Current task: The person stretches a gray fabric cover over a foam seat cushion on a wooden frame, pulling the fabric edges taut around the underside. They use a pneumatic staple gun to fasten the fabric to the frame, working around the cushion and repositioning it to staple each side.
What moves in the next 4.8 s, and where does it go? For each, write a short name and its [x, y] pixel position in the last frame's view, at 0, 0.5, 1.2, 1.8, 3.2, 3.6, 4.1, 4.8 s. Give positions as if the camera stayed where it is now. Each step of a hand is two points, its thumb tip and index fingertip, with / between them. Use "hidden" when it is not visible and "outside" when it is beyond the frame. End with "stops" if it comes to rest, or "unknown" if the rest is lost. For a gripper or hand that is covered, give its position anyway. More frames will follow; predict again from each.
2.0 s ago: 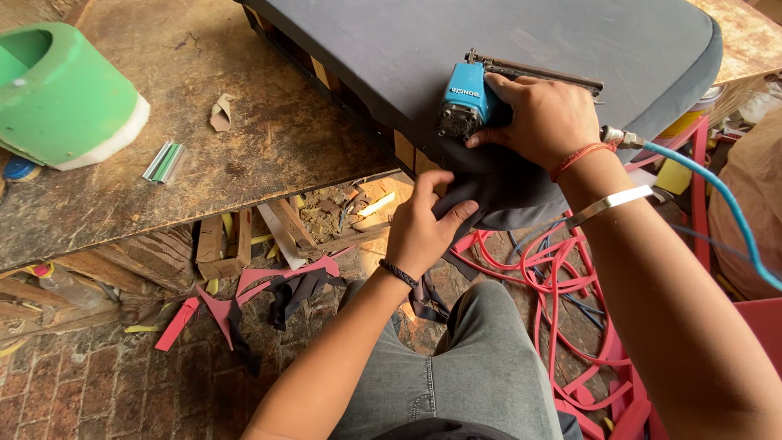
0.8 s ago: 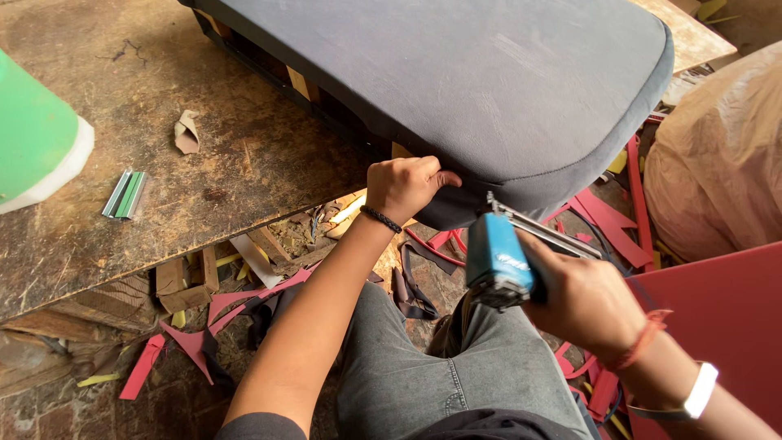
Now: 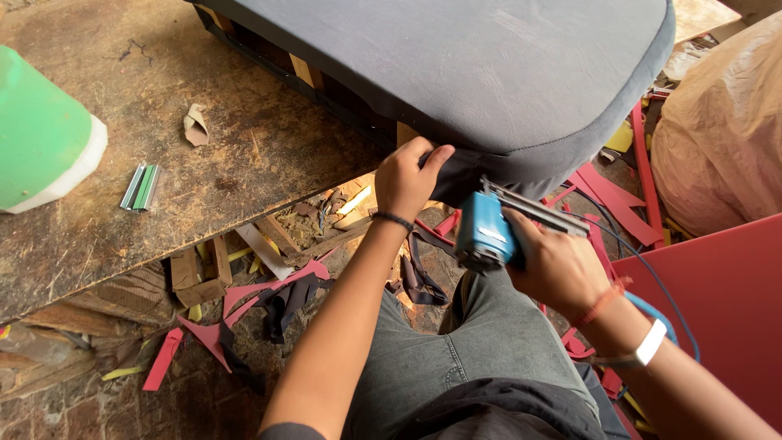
blue pneumatic staple gun: [506, 232] [517, 256] [497, 228] [516, 255] [405, 251] [379, 245] [390, 266] [380, 272]
gray fabric-covered seat cushion: [464, 55] [479, 71] [465, 55] [478, 49] [436, 84] stops
green and silver staple strip: [133, 186] [133, 186] [133, 186] [133, 186] [133, 186] [133, 186] [126, 170] [320, 260]
left hand: [450, 149]/[428, 161] [450, 172]/[430, 173] [451, 164]/[427, 167] [431, 163]/[413, 167] [378, 278]/[350, 273] [235, 251]/[236, 250] [129, 180]/[128, 184] [305, 271]/[314, 282]
right hand: [513, 261]/[508, 212] [529, 287]/[514, 233] [498, 258]/[510, 209] [522, 285]/[521, 234] [398, 248]/[384, 240] [381, 237]/[362, 229] [394, 260]/[374, 253] [385, 264]/[368, 259]

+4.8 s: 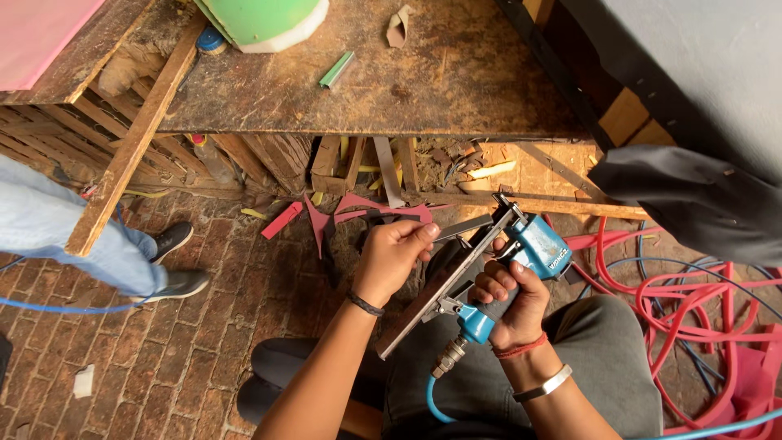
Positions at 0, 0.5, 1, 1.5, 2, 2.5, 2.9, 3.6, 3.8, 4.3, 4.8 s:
blue pneumatic staple gun: [507, 269] [541, 292] [544, 296] [556, 295] [576, 299] [653, 315] [654, 311] [759, 338] [748, 324] [733, 306] [765, 389]
gray fabric-covered seat cushion: [696, 73] [696, 73] [696, 73] [696, 73] [696, 73] [696, 73] [696, 73] outside outside outside outside
green and silver staple strip: [462, 227] [501, 219] [518, 240] [520, 246] [542, 263] hidden hidden hidden hidden hidden hidden
left hand: [435, 227]/[436, 242] [460, 215]/[458, 212] [479, 242]/[479, 233] [478, 241]/[479, 241] [493, 268]/[488, 258] [475, 310]/[493, 296] [544, 249]/[559, 271] [636, 187]/[606, 161] [627, 159]/[619, 149] [636, 162]/[625, 154] [611, 204]/[600, 196]
right hand: [517, 264]/[501, 248] [534, 275]/[517, 254] [536, 276]/[518, 256] [547, 278]/[528, 257] [556, 287]/[537, 261] [612, 297]/[596, 267] [620, 300]/[597, 262] [669, 360]/[702, 278] [675, 349]/[699, 268] [674, 323]/[708, 282] [651, 398]/[712, 338]

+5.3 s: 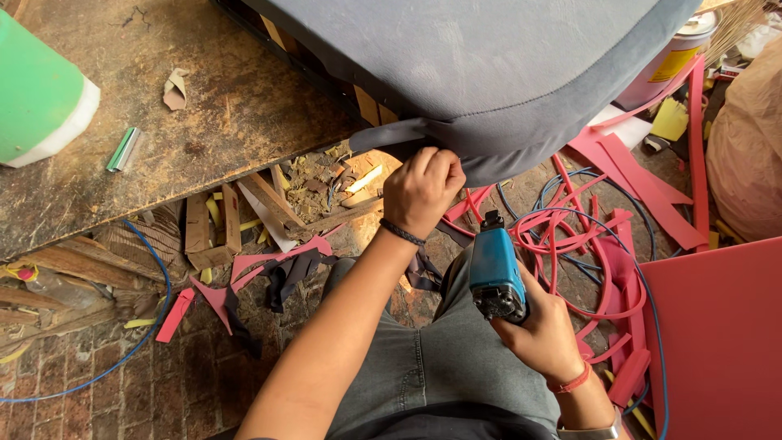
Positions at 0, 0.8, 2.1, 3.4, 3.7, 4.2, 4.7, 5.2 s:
blue pneumatic staple gun: [499, 274] [565, 271] [306, 2] stops
gray fabric-covered seat cushion: [470, 43] outside [318, 43] [303, 36] [336, 36] [318, 24] [311, 15] [319, 12]
left hand: [454, 160]/[447, 164] [428, 176]/[441, 163] [251, 171]/[255, 149] [417, 180]/[430, 90] [469, 160]/[479, 64] [479, 124]/[482, 44] [469, 155]/[499, 114] [475, 185]/[491, 134]
right hand: [499, 319]/[505, 256] [523, 308]/[537, 275] [465, 44]/[472, 13] [465, 155]/[448, 146] [524, 128]/[511, 144] [528, 102]/[517, 121] [524, 100]/[512, 115] [544, 84]/[574, 72]

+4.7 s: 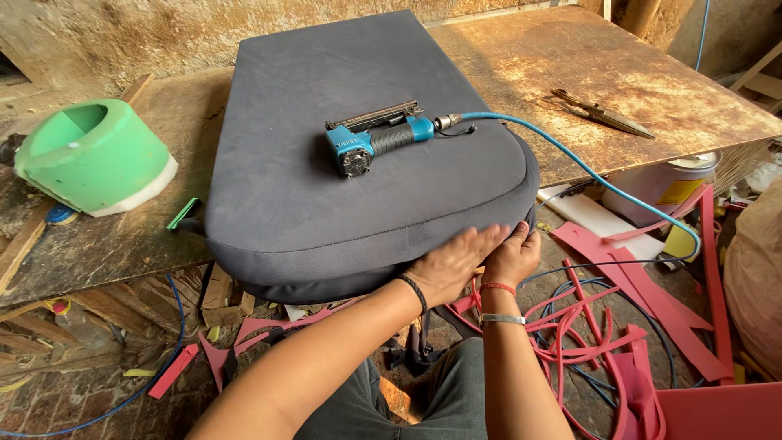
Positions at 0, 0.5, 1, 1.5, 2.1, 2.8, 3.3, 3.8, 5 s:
blue pneumatic staple gun: [375, 139] [375, 139] [396, 171] [533, 302] [525, 290] [496, 291] [475, 297] [459, 299] [424, 301]
gray fabric-covered seat cushion: [354, 141] [360, 140] [361, 146] [362, 171] [367, 173] [374, 167] [376, 166] [376, 162] [385, 181]
left hand: [473, 264]/[499, 233] [477, 291]/[493, 248] [487, 300]/[498, 261] [477, 295]/[490, 256] [470, 302]/[479, 267] [399, 281]/[406, 266] [411, 278]/[423, 261] [408, 290]/[416, 278] [364, 264]/[363, 266]
right hand: [525, 221]/[515, 232] [539, 214]/[564, 208] [414, 194]/[397, 154] [520, 318]/[525, 312] [507, 302]/[509, 295] [476, 300]/[486, 300] [453, 311]/[461, 304] [443, 310]/[453, 314] [410, 315]/[420, 316]

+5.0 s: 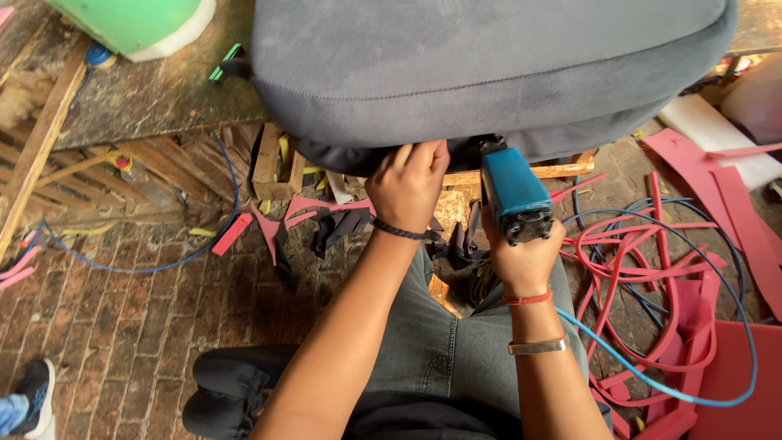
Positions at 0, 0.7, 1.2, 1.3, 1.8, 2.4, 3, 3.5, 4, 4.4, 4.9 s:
blue pneumatic staple gun: [513, 193] [505, 180] [493, 190] [489, 186] [567, 212] outside outside outside stops
gray fabric-covered seat cushion: [483, 24] outside outside outside outside outside outside outside outside outside outside
left hand: [437, 142]/[436, 144] [412, 181]/[423, 127] [423, 178]/[447, 126] [423, 180]/[448, 127] [433, 188]/[451, 151] [484, 122]/[483, 69] [464, 129]/[475, 93] [455, 141]/[467, 107] [429, 162]/[444, 125] [269, 78]/[286, 45] [404, 110]/[417, 64]
right hand: [484, 210]/[494, 213] [481, 197]/[490, 199] [470, 209]/[484, 204] [467, 205]/[480, 206] [522, 225]/[533, 229] outside [522, 1]/outside outside outside [577, 71]/[625, 35] [565, 87]/[604, 56]

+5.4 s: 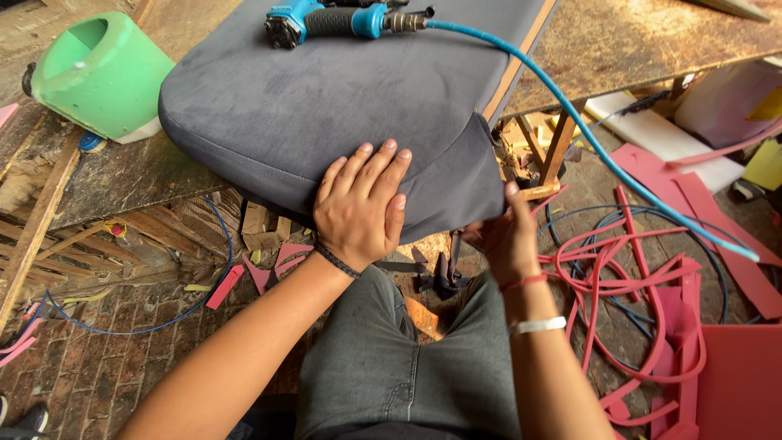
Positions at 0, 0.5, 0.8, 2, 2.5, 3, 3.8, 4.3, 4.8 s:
blue pneumatic staple gun: [318, 20] [318, 20] [318, 20] [318, 20] [318, 20] [318, 20] [369, 7] [538, 210] [512, 192]
gray fabric-covered seat cushion: [360, 67] [361, 77] [356, 84] [373, 56] [371, 63] [381, 31] [391, 25] [369, 58] [370, 65]
left hand: [401, 192]/[403, 151] [391, 187]/[395, 150] [390, 187]/[395, 150] [426, 198]/[415, 109] [437, 194]/[409, 108] [432, 143]/[419, 93] [442, 139]/[426, 99] [438, 154]/[423, 100] [440, 161]/[417, 99]
right hand: [509, 185]/[476, 193] [450, 212]/[434, 223] [468, 196]/[464, 169] [489, 146]/[468, 140] [464, 133]/[458, 129] [468, 123]/[467, 129] [395, 58]/[398, 10] [504, 234]/[499, 228] [480, 220]/[476, 213]

